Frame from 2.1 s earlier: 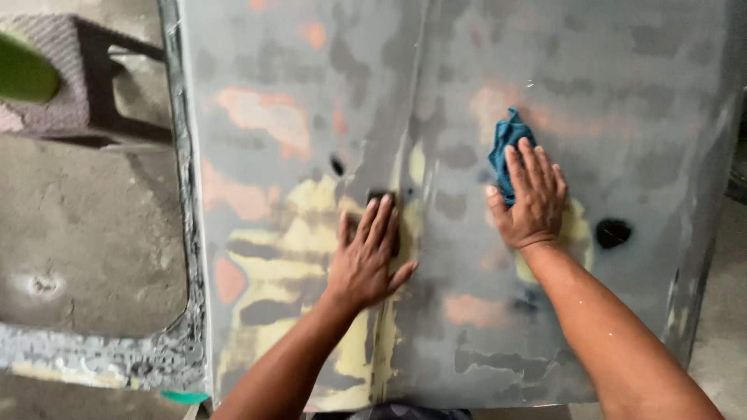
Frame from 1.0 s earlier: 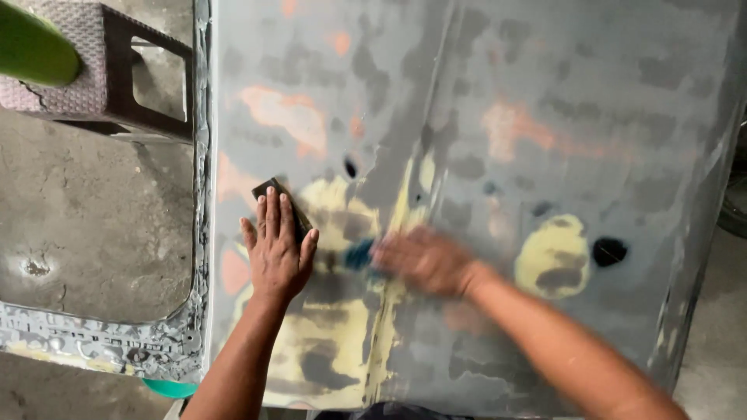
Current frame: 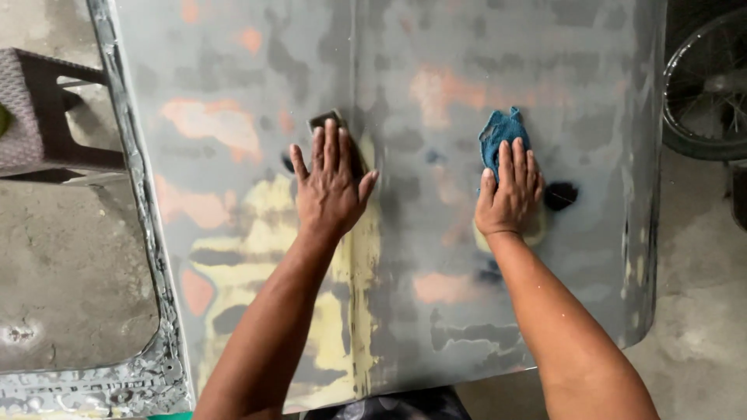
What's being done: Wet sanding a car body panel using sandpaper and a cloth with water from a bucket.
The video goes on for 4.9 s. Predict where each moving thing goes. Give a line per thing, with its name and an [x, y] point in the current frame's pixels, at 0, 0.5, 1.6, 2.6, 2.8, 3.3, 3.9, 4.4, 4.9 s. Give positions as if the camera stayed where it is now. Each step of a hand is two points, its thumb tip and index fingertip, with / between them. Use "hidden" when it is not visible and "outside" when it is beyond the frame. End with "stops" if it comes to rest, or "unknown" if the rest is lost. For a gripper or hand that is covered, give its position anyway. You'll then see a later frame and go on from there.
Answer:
blue cloth: [503, 140] [504, 140] [516, 145] [233, 410] outside outside outside [146, 398] [146, 398]
folded sandpaper sheet: [333, 138] [345, 112] [431, 269] [264, 404] outside outside outside [189, 374] [198, 356]
left hand: [375, 172]/[339, 127] [396, 145]/[352, 101] [449, 313]/[436, 267] outside/[269, 405] outside outside outside [191, 374]/[189, 374] [204, 366]/[203, 361]
right hand: [487, 173]/[506, 144] [487, 173]/[505, 143] [484, 176]/[503, 146] [273, 383]/[256, 374] [225, 412]/[215, 401] outside outside [189, 374]/[193, 368] [200, 350]/[199, 348]

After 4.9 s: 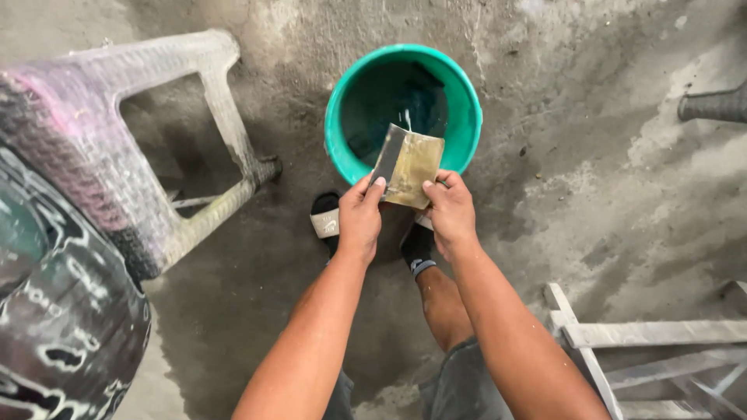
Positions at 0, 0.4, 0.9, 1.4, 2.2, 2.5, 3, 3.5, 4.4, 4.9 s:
blue cloth: [418, 111] [418, 111] [418, 111] [418, 111] [418, 111] [418, 111] [413, 114] [410, 116] [395, 126] [384, 133]
folded sandpaper sheet: [407, 167] [400, 159] [411, 163] [417, 146] [397, 133] [413, 132] [416, 141] [418, 148] stops
left hand: [383, 180]/[389, 171] [379, 174]/[367, 150] [395, 182]/[387, 158] [389, 162]/[384, 140] [392, 131]/[392, 123] [382, 122]/[372, 108] [378, 118]/[378, 121] [390, 142]/[386, 131] [360, 116]/[346, 111] [375, 159]/[369, 154]
right hand: [426, 182]/[427, 174] [421, 169]/[429, 155] [429, 175]/[427, 154] [421, 152]/[420, 142] [403, 133]/[400, 127] [416, 132]/[419, 116] [407, 135]/[410, 107] [420, 133]/[424, 120] [392, 133]/[396, 121] [418, 153]/[432, 132]

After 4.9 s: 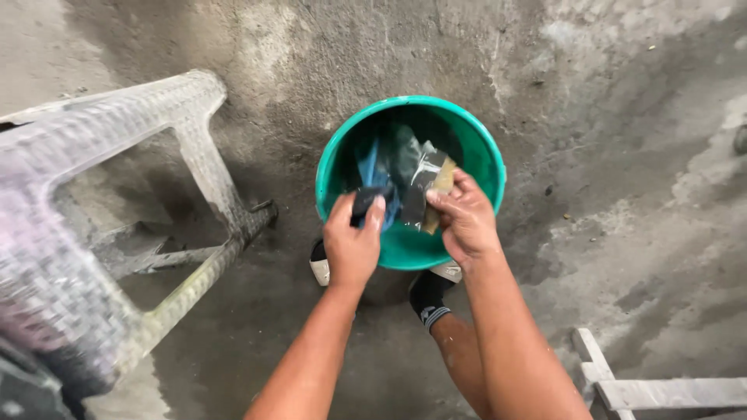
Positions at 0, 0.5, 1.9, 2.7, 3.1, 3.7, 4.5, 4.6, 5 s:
left hand: [380, 201]/[373, 195] [399, 186]/[390, 177] unknown

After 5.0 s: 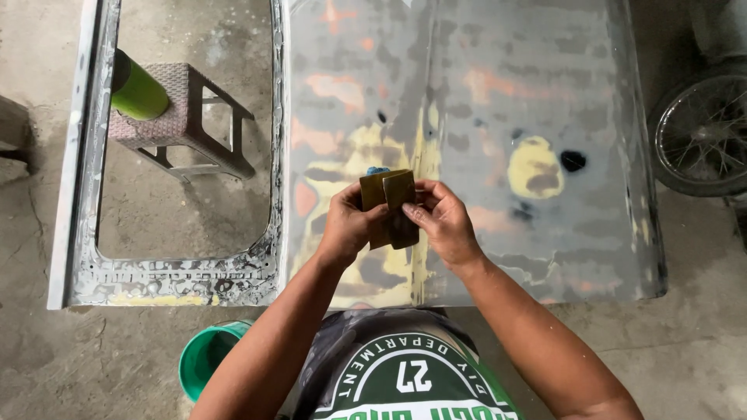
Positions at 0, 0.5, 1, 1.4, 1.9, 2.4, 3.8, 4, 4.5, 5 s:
blue cloth: [377, 175] [377, 175] [377, 175] [377, 175] [401, 177] [406, 154] [407, 147] [406, 149] [500, 162] [509, 111]
folded sandpaper sheet: [390, 208] [402, 205] [411, 205] [422, 212] [463, 196] [516, 139] [531, 144] [452, 178] [530, 151] [532, 154]
left hand: [391, 206]/[390, 189] [390, 209]/[388, 200] [395, 212]/[400, 204] [415, 220]/[404, 193] [396, 209]/[380, 176] [401, 195]/[389, 162] [402, 188]/[388, 157] [402, 188]/[387, 157] [488, 220]/[492, 191] [502, 166]/[504, 138]
right hand: [409, 206]/[413, 182] [416, 198]/[417, 187] [421, 199]/[422, 186] [426, 205]/[425, 192] [461, 206]/[461, 195] [484, 160]/[510, 136] [475, 189]/[484, 160] [450, 220]/[448, 188] [506, 174]/[521, 155] [517, 174]/[521, 159]

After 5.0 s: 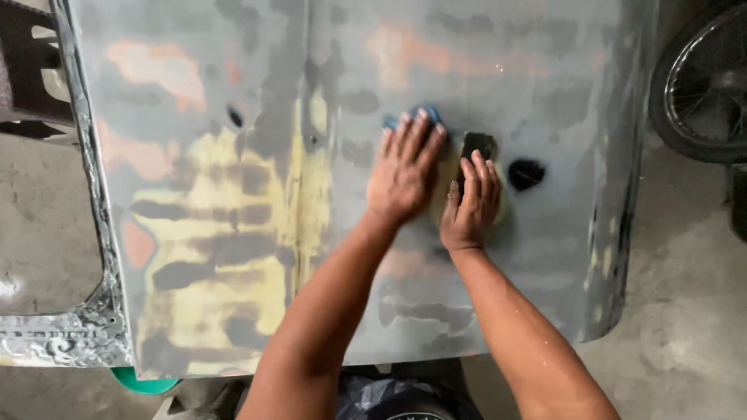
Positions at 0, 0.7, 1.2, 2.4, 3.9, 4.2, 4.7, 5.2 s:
blue cloth: [414, 124] [451, 182] [452, 144] [249, 149] [247, 148] [249, 143] stops
folded sandpaper sheet: [476, 157] [507, 151] [508, 152] [427, 109] [370, 96] [359, 215] [394, 174] [414, 129]
left hand: [432, 170]/[439, 127] [453, 227]/[471, 192] [463, 186]/[470, 152] [294, 180]/[274, 141] [298, 178]/[271, 143] stops
right hand: [450, 187]/[461, 163] [484, 175]/[499, 151] [488, 179]/[502, 150] [392, 149]/[416, 107] [358, 161]/[341, 135] [389, 230]/[368, 220] [420, 196]/[397, 177] [425, 160]/[417, 134]

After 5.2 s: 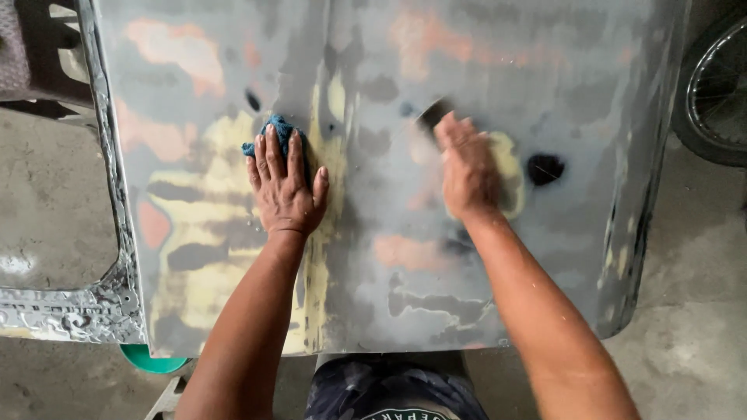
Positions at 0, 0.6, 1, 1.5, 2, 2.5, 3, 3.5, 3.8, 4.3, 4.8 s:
blue cloth: [273, 136] [270, 137] [362, 150] [315, 221] [313, 245] [195, 268] [121, 226] [123, 182] [127, 176] stops
folded sandpaper sheet: [439, 120] [443, 127] [540, 199] [560, 212] [543, 213] [303, 196] [241, 172] [198, 195] [293, 106] [302, 88] [235, 81]
left hand: [322, 169]/[293, 131] [319, 168]/[290, 129] [409, 200]/[387, 153] [369, 253]/[353, 221] [321, 285]/[334, 252] [229, 301]/[217, 269] [155, 249]/[128, 219] [157, 201]/[134, 172] stops
right hand: [450, 153]/[442, 125] [441, 166]/[439, 136] [520, 226]/[529, 199] [532, 238]/[551, 209] [504, 236]/[534, 208] [274, 232]/[293, 198] [229, 217]/[225, 179] [214, 240]/[189, 205] [279, 152]/[285, 107] [280, 133]/[288, 93] [229, 146]/[221, 100]

